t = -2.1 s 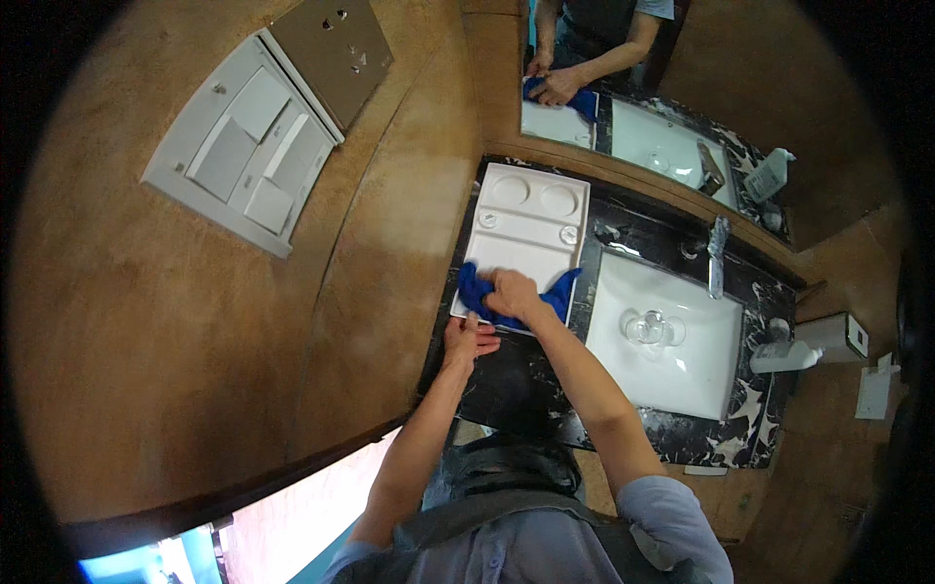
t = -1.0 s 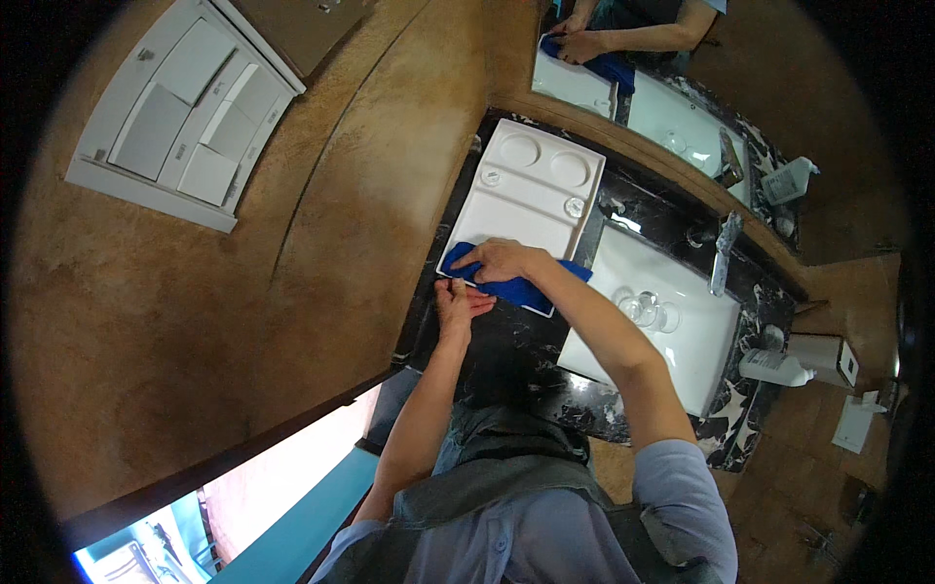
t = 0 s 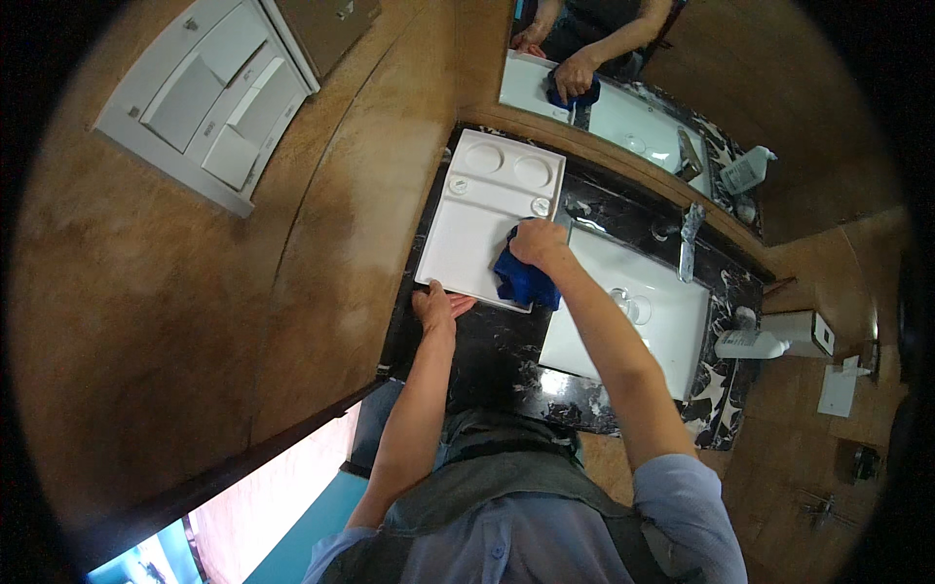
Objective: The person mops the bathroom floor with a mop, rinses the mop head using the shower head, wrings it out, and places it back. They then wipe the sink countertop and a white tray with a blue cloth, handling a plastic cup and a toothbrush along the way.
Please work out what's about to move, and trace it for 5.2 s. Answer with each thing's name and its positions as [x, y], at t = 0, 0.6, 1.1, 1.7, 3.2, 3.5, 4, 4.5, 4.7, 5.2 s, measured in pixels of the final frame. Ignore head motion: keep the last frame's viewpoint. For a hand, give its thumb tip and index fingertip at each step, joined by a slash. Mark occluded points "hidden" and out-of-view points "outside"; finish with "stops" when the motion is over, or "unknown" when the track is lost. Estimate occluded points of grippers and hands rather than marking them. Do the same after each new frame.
blue cloth: [524, 274] [580, 260] [555, 212] [534, 190] [519, 202] [526, 204] [497, 219] [554, 205] [559, 210] [527, 191]
left hand: [435, 278]/[438, 285] [434, 282]/[440, 292] [431, 284]/[438, 295] [432, 290]/[434, 293] [432, 292]/[433, 295] [429, 288]/[438, 296] [430, 284]/[440, 295] [501, 320]/[490, 278] stops
right hand: [515, 244]/[523, 241] [571, 214]/[572, 221] [537, 180]/[537, 174] [474, 168]/[480, 170] [510, 167]/[512, 169] [528, 169]/[531, 169] [494, 199]/[493, 190] [540, 190]/[527, 183] [535, 189]/[536, 187] [499, 172]/[501, 160]

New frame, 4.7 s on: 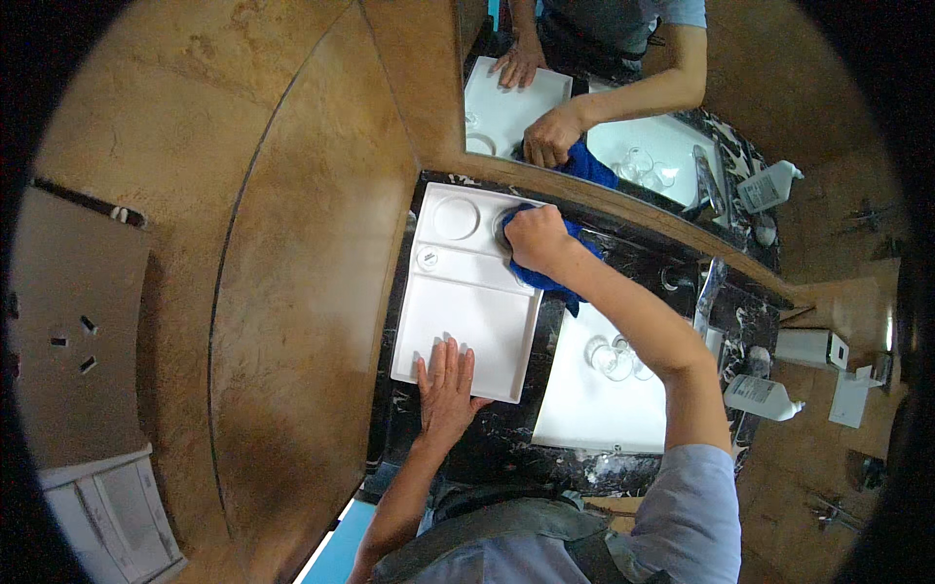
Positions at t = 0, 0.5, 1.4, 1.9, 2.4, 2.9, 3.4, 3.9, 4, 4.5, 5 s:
blue cloth: [552, 267] [512, 250] [551, 453] [492, 380] [498, 307] [481, 346] [528, 464] [550, 475] [554, 482] [638, 480] [629, 482]
small round white soap: [428, 258] [428, 258] [428, 258] [428, 258] [428, 258] [428, 258] [456, 266] [508, 272] [506, 296] [481, 453] [481, 453]
small round white soap: hidden hidden [527, 276] [527, 276] [527, 276] [527, 276] [527, 276] [527, 276] [518, 293] hidden hidden
left hand: [487, 403]/[467, 351] [489, 401]/[469, 352] [486, 418]/[473, 366] [493, 433]/[482, 398] [444, 290]/[404, 257] [435, 276]/[413, 248] [466, 269]/[454, 247] [515, 279]/[504, 268] [514, 308]/[507, 292] [464, 419]/[432, 400] [414, 304]/[404, 294]
right hand: [522, 244]/[524, 239] [478, 229]/[480, 212] [542, 435]/[525, 412] [523, 331]/[492, 327] [453, 231]/[466, 216] [461, 339]/[461, 331] [538, 447]/[529, 441] [562, 465]/[552, 458] [569, 476]/[559, 466] [653, 461]/[649, 459] [635, 466]/[630, 462]

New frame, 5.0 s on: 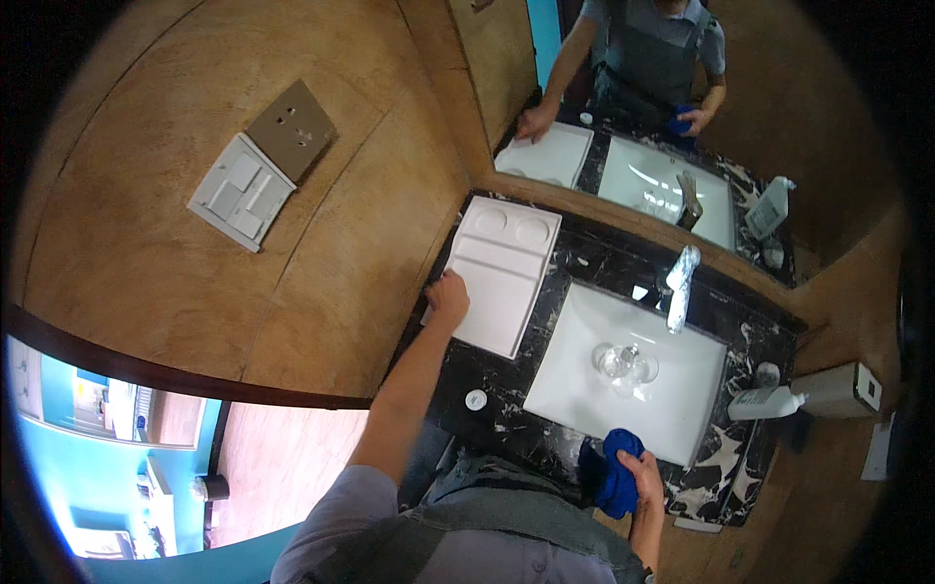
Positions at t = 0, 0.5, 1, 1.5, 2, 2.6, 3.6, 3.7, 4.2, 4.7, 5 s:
blue cloth: [614, 472] [559, 413] [607, 437] [652, 459] [693, 477] [705, 483] stops
white compartment tray: [497, 274] [494, 274] [518, 302] [561, 334] [554, 374] [557, 391] [599, 378] [602, 378] [603, 378] [613, 381] [612, 381]
left hand: [454, 288]/[448, 280] [474, 307]/[464, 296] [479, 319]/[471, 311] [532, 342]/[549, 335] [510, 376]/[518, 361] [512, 394]/[516, 379] [562, 371]/[567, 360] [563, 371]/[568, 360] [563, 371]/[567, 359] [570, 379]/[577, 364] [581, 381]/[584, 362]
right hand: [620, 452]/[618, 451] [542, 349]/[565, 357] [570, 337]/[582, 342] [627, 421]/[638, 396] [664, 472]/[678, 450] [653, 421]/[655, 412] [648, 256]/[636, 272] [648, 256]/[636, 269] [648, 257]/[636, 266] [649, 251]/[639, 258] [657, 260]/[645, 271]

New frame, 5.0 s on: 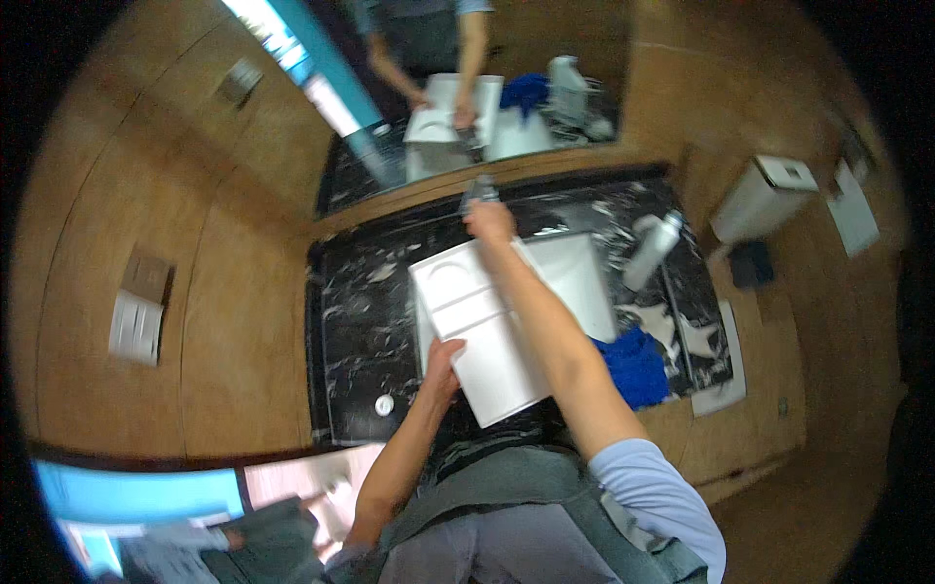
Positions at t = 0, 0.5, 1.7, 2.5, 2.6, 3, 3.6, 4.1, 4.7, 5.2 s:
white compartment tray: [486, 327] [446, 319] [339, 341] stops
gray flat mop with metal handle: [706, 478] [706, 478] [706, 478] [706, 478] [706, 478] [733, 457] [739, 417] [775, 406] hidden outside
left hand: [460, 342]/[461, 326] [408, 331]/[417, 322] [317, 294]/[306, 293] [694, 443]/[693, 441] [685, 447]/[685, 444] [694, 460]/[691, 460] [703, 424]/[692, 428] [783, 398]/[776, 400] [786, 547]/[784, 545] outside
right hand: [471, 206]/[469, 221] [483, 199]/[478, 221] [595, 432]/[592, 425] [660, 488]/[658, 493] [660, 488]/[659, 495] [648, 476]/[655, 482] [687, 464]/[688, 463] [722, 447]/[730, 444] [691, 523]/[699, 533] [623, 562]/[608, 573]

